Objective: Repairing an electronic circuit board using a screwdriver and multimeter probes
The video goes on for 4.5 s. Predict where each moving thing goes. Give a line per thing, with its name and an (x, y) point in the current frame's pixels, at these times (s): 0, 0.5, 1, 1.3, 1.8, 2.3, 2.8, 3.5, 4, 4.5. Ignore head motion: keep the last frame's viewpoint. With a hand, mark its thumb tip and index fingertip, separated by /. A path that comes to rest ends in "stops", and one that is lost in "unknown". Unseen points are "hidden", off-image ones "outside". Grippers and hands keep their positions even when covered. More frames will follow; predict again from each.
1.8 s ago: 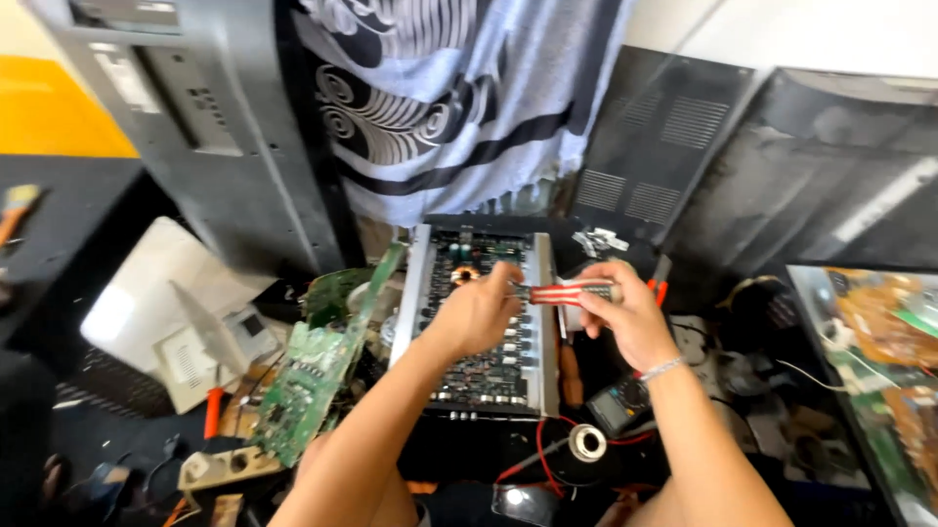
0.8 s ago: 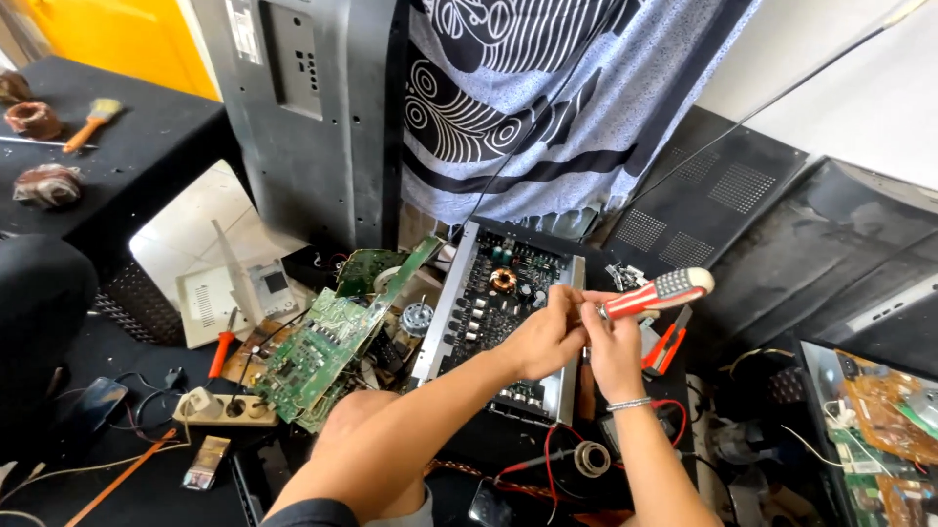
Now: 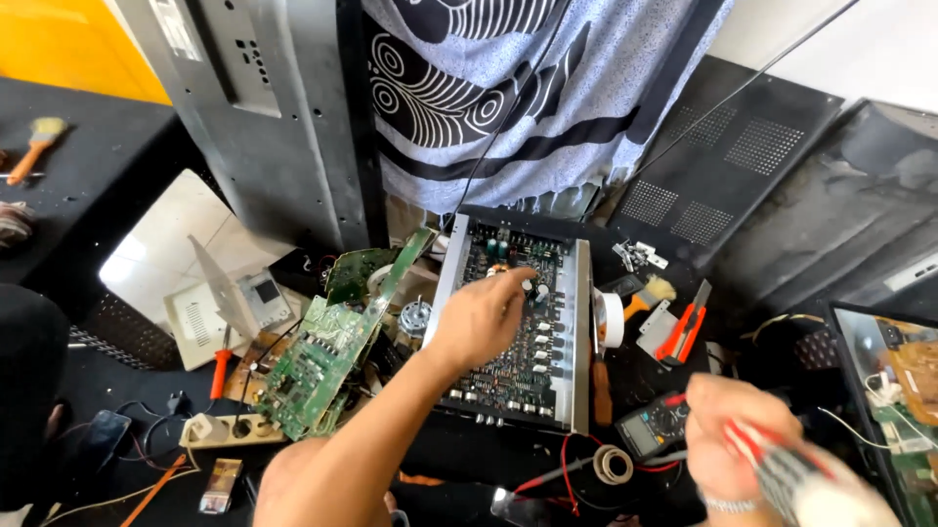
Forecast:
red and white screwdriver: (755, 454) (674, 294) (696, 299) (711, 295) (751, 293) (715, 300) (687, 294) (680, 305) (669, 297) (659, 297)
open amplifier with black circuit board: (511, 325) (509, 322) (511, 323) (486, 325) (409, 296) (469, 300) (461, 300) (460, 301) (481, 330) (516, 356)
left hand: (510, 290)/(527, 268) (473, 300)/(448, 298) (465, 292)/(450, 290) (453, 282)/(437, 292) (426, 301)/(399, 329) (475, 332)/(452, 368) (460, 347)/(449, 370) (464, 237)/(429, 235) (438, 286)/(410, 292) (475, 300)/(456, 289)
right hand: (708, 396)/(708, 398) (680, 308)/(646, 300) (703, 303)/(668, 297) (719, 297)/(682, 292) (760, 295)/(717, 292) (725, 293)/(697, 281) (681, 296)/(667, 291) (688, 292)/(659, 290) (678, 294)/(652, 289) (648, 297)/(656, 288)

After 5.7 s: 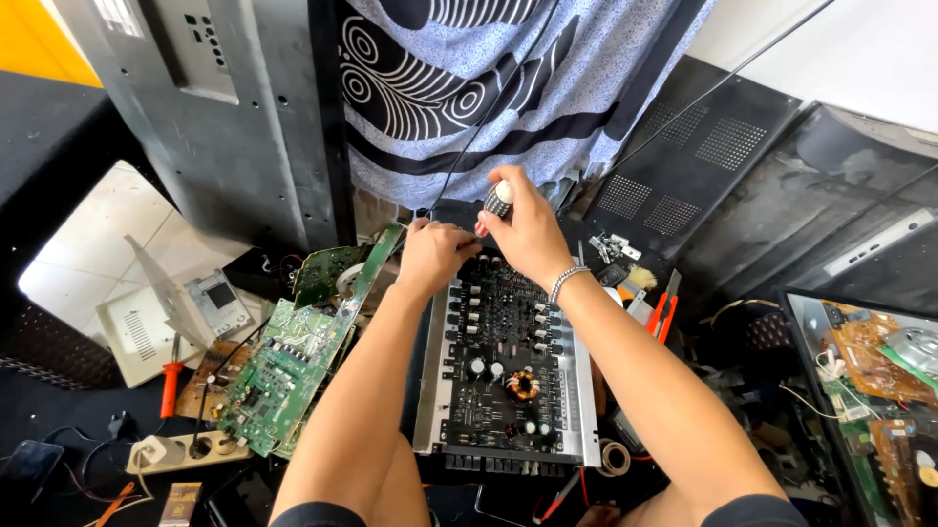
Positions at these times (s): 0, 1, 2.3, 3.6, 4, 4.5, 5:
red and white screwdriver: (488, 217) (592, 234) (596, 233) (568, 223) (576, 230) (571, 245) (663, 230)
left hand: (480, 250)/(475, 242) (571, 265)/(566, 257) (576, 258)/(568, 249) (549, 255)/(542, 249) (552, 266)/(548, 265) (535, 281)/(530, 277) (530, 280)/(532, 284)
right hand: (486, 215)/(495, 177) (591, 227)/(606, 195) (604, 228)/(610, 205) (551, 228)/(562, 219) (553, 249)/(559, 230) (552, 250)/(562, 261) (625, 237)/(623, 250)

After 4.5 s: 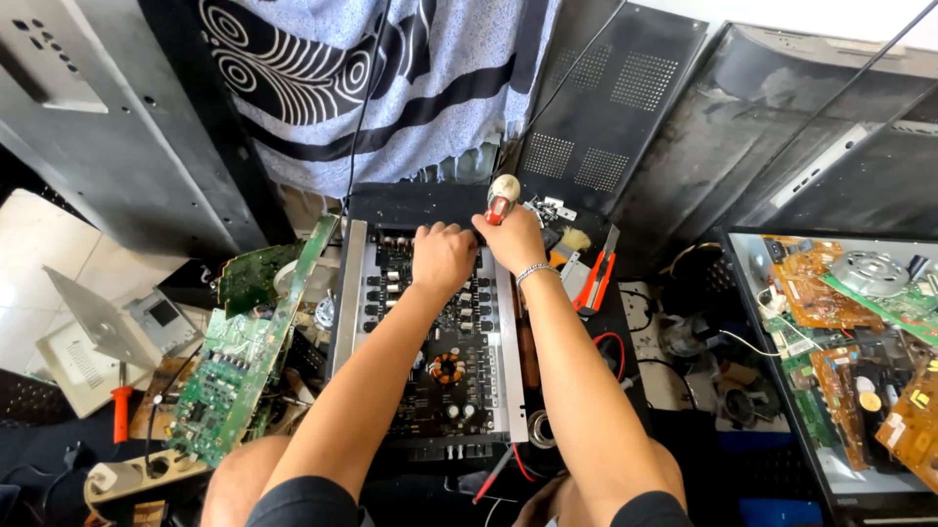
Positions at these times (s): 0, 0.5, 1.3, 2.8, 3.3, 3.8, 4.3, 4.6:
red and white screwdriver: (497, 212) (576, 185) (651, 161) (496, 197) (494, 198) (505, 201) (499, 193) (501, 191)
left hand: (474, 252)/(469, 249) (469, 252)/(473, 256) (538, 209)/(538, 198) (502, 237)/(489, 235) (501, 236)/(490, 234) (489, 241)/(478, 223) (411, 221)/(386, 234) (409, 219)/(387, 233)
right hand: (477, 219)/(491, 230) (538, 198)/(539, 211) (604, 164)/(609, 184) (492, 178)/(501, 155) (489, 176)/(496, 155) (503, 165)/(520, 173) (484, 165)/(504, 167) (494, 143)/(520, 167)

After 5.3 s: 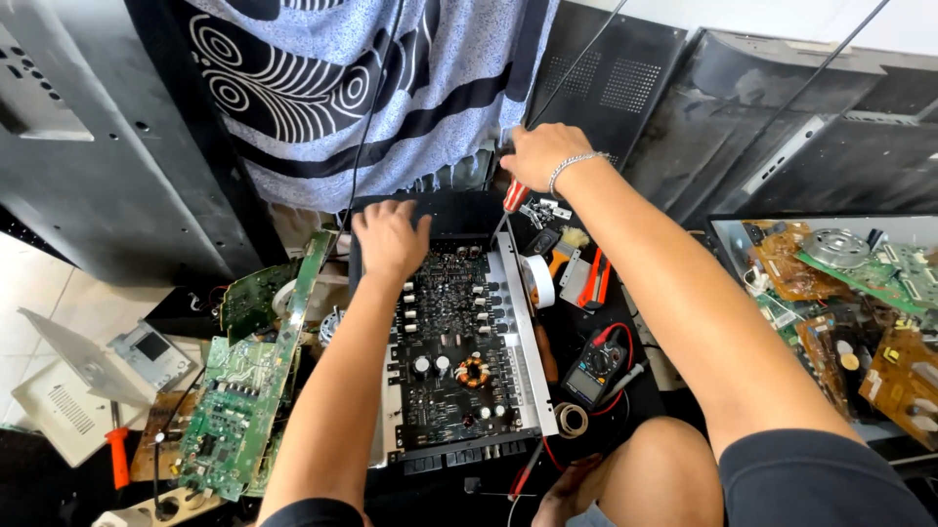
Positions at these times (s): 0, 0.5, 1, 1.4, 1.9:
red and white screwdriver: (516, 193) (511, 185) (497, 187) (511, 201) (506, 193)
left hand: (432, 222)/(418, 211) (505, 212)/(500, 213) (495, 224)/(479, 231) (494, 239)/(484, 236) (494, 237)/(488, 232)
right hand: (497, 166)/(513, 154) (489, 164)/(516, 126) (482, 199)/(500, 189) (483, 213)/(500, 220) (492, 209)/(502, 213)

